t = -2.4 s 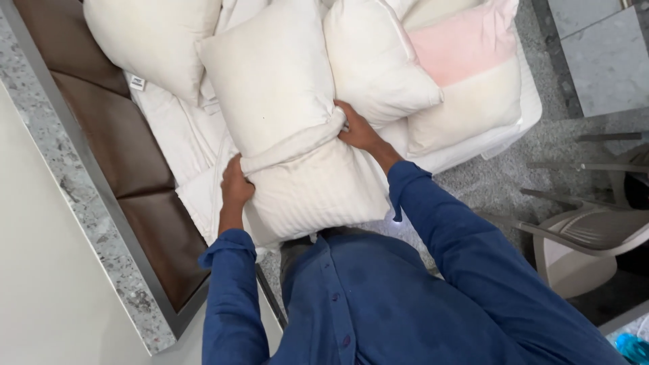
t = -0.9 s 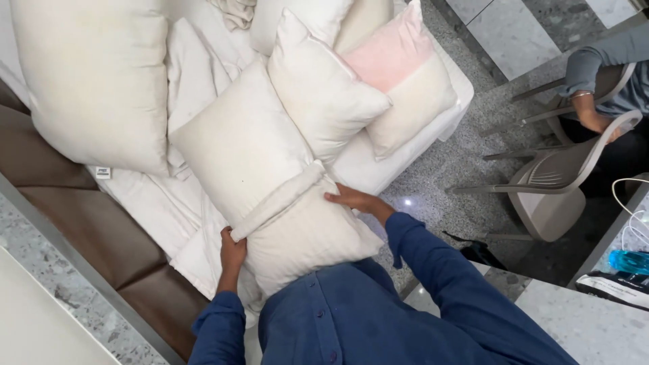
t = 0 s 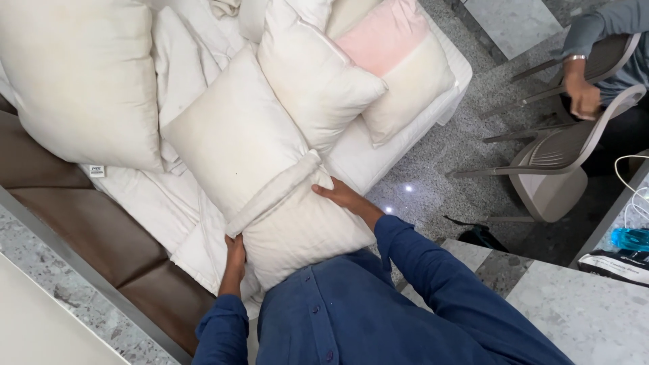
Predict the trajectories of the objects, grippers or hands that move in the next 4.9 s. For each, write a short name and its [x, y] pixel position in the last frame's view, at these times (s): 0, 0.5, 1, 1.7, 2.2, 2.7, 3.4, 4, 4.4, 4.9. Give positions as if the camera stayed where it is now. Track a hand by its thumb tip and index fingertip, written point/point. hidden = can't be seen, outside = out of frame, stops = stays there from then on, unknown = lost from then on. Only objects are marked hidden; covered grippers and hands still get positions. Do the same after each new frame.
white rectangular pillow: [260, 170] [257, 168] [249, 165] [247, 144] [256, 136] [269, 128] [260, 156] [256, 162] stops
white striped pillowcase: [297, 225] [296, 220] [284, 219] [271, 205] [297, 208] [298, 198] [303, 219] [293, 225] [297, 225] [300, 221]
left hand: [239, 228]/[231, 228] [237, 232]/[248, 233] [226, 232]/[233, 226] [286, 216]/[287, 200] [270, 188]/[251, 164] [249, 176]/[242, 155] [247, 214]/[241, 199] [230, 223]/[225, 206] [237, 229]/[230, 215] [246, 223]/[236, 205]
right hand: [311, 186]/[313, 175] [311, 183]/[314, 179] [309, 177]/[313, 184] [301, 159]/[300, 147] [302, 161]/[295, 152] [305, 183]/[311, 130] [334, 168]/[332, 157] [310, 176]/[302, 168] [322, 184]/[315, 168] [318, 185]/[319, 156]

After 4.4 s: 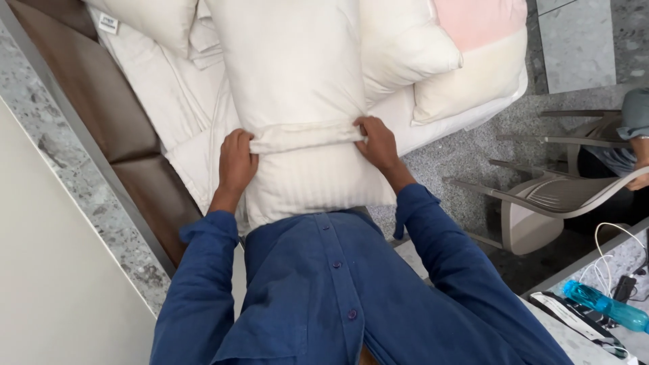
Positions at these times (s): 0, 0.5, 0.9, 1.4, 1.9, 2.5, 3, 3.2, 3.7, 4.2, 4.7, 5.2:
white rectangular pillow: [301, 96] [299, 92] [291, 77] [276, 83] [278, 93] [275, 84] [302, 140] [303, 152] [305, 165] [302, 171] [297, 160] [291, 141]
white striped pillowcase: [314, 172] [314, 170] [302, 159] [301, 170] [300, 179] [301, 160] [336, 207] [338, 216] [338, 226] [334, 234] [332, 219] [313, 204]
left hand: [250, 152]/[250, 135] [257, 150]/[253, 128] [227, 130]/[222, 116] [217, 161]/[220, 140] [232, 158]/[221, 158] [215, 164]/[193, 132] [272, 211]/[261, 199] [273, 220]/[264, 212] [277, 242]/[269, 228] [285, 240]/[277, 233] [281, 232]/[253, 213] [265, 223]/[245, 195]
right hand: [356, 140]/[357, 121] [350, 140]/[361, 111] [346, 121]/[349, 108] [363, 131]/[353, 122] [348, 131]/[347, 120] [366, 120]/[363, 105] [378, 168]/[372, 148] [377, 176]/[369, 159] [381, 175]/[369, 172] [358, 189]/[357, 179] [360, 192]/[361, 168] [371, 161]/[356, 152]

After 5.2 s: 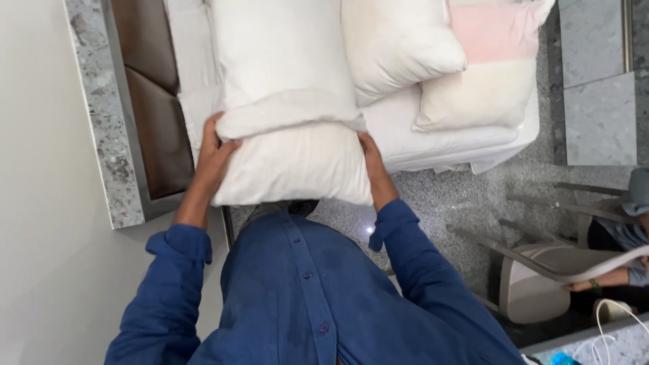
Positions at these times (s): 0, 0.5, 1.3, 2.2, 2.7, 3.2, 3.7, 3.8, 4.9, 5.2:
white rectangular pillow: [286, 81] [314, 88] [275, 57] [263, 31] [268, 33] [278, 28] [285, 40] [285, 39] [245, 32] [241, 33]
white striped pillowcase: [292, 152] [340, 160] [331, 139] [327, 132] [330, 138] [339, 127] [341, 133] [340, 136] [352, 93] [349, 89]
left hand: [238, 142]/[228, 111] [320, 158]/[326, 115] [316, 123]/[316, 100] [322, 116]/[323, 96] [326, 124]/[332, 108] [322, 111]/[336, 100] [334, 128]/[343, 107] [332, 125]/[342, 112] [331, 103]/[329, 61] [336, 103]/[323, 82]
right hand: [360, 133]/[349, 125] [351, 157]/[337, 151] [349, 126]/[362, 84] [333, 132]/[336, 95] [329, 110]/[338, 106] [373, 115]/[390, 111] [333, 117]/[359, 116] [337, 118]/[362, 109] [363, 104]/[373, 81] [337, 97]/[385, 68]

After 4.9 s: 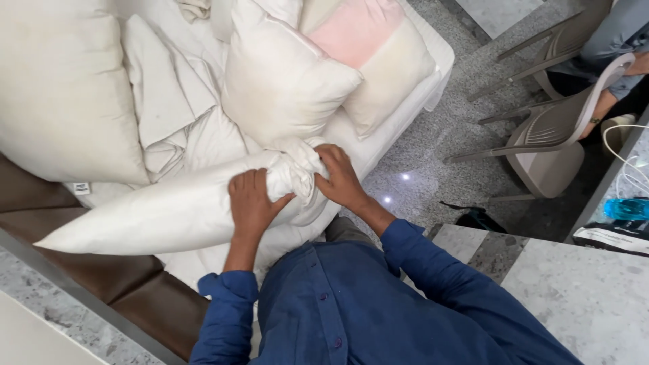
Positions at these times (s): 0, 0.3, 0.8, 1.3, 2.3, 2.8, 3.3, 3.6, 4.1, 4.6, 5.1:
white rectangular pillow: [188, 211] [185, 214] [192, 216] [183, 214] [196, 219] [190, 220] [188, 222] [194, 219] [184, 224] [181, 216] [218, 157]
white striped pillowcase: [302, 177] [297, 177] [310, 171] [323, 168] [327, 169] [317, 145] [311, 168] [320, 167] [317, 177] [317, 164] [323, 168]
left hand: [293, 198]/[266, 170] [296, 192]/[274, 185] [299, 190]/[281, 185] [290, 183]/[267, 162] [319, 196]/[309, 189] [285, 190]/[267, 211] [315, 211]/[304, 179] [302, 203]/[302, 187] [289, 205]/[299, 187] [274, 189]/[290, 167] [289, 184]/[268, 148]
right hand: [317, 177]/[310, 155] [294, 192]/[312, 145] [327, 163]/[332, 143] [331, 156]/[331, 146] [331, 164]/[329, 154] [326, 155]/[339, 125] [316, 186]/[316, 161] [353, 158]/[361, 136] [406, 146]/[396, 131] [327, 182]/[325, 150] [326, 174]/[339, 153]

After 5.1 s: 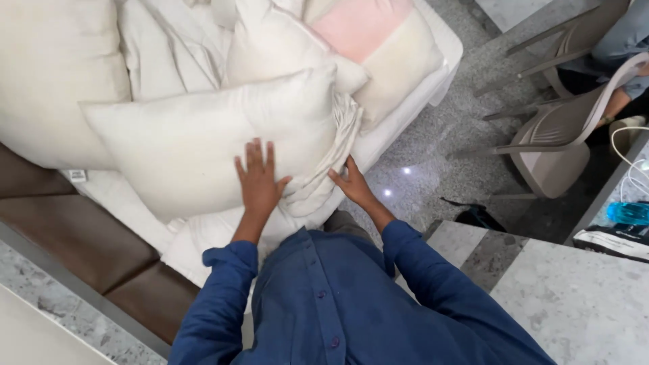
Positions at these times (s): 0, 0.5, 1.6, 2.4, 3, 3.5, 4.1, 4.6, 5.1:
white rectangular pillow: [218, 147] [220, 141] [216, 129] [203, 189] [190, 200] [188, 199] [203, 206] [178, 224] [294, 118]
white striped pillowcase: [327, 162] [328, 160] [313, 162] [295, 155] [316, 169] [332, 141] [192, 2] stops
left hand: [290, 177]/[270, 140] [270, 193]/[233, 166] [240, 184]/[235, 174] [204, 190]/[179, 189] [208, 242]/[205, 246] [165, 249]/[162, 249] [153, 238]/[130, 235] [146, 251]/[135, 244] [250, 182]/[250, 175]
right hand: [329, 167]/[343, 146] [370, 126]/[349, 118] [313, 165]/[307, 149] [312, 179]/[304, 146] [331, 186]/[329, 176] [321, 87]/[336, 62] [266, 164]/[264, 175] [237, 172]/[238, 167] [365, 139]/[361, 121]

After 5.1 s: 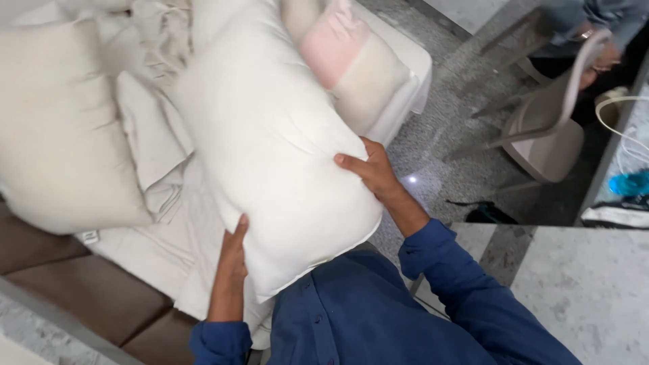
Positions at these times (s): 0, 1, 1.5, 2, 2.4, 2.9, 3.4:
white rectangular pillow: [279, 152] [331, 68] [327, 43] [325, 29] [337, 41] stops
large cream pillow: [61, 127] [61, 127] [61, 127] [61, 127] [61, 127] [61, 127] [16, 143]
left hand: [245, 217]/[246, 210] [348, 141]/[304, 124] [280, 235]/[259, 227] [280, 242]/[252, 232] [262, 267]/[239, 260] [115, 301]/[97, 292] [117, 303]/[109, 293]
right hand: [336, 160]/[332, 144] [377, 90]/[387, 62] [376, 76]/[391, 49] [383, 71]/[397, 52] [293, 117]/[290, 103] [152, 193]/[164, 188] [111, 202]/[127, 188]

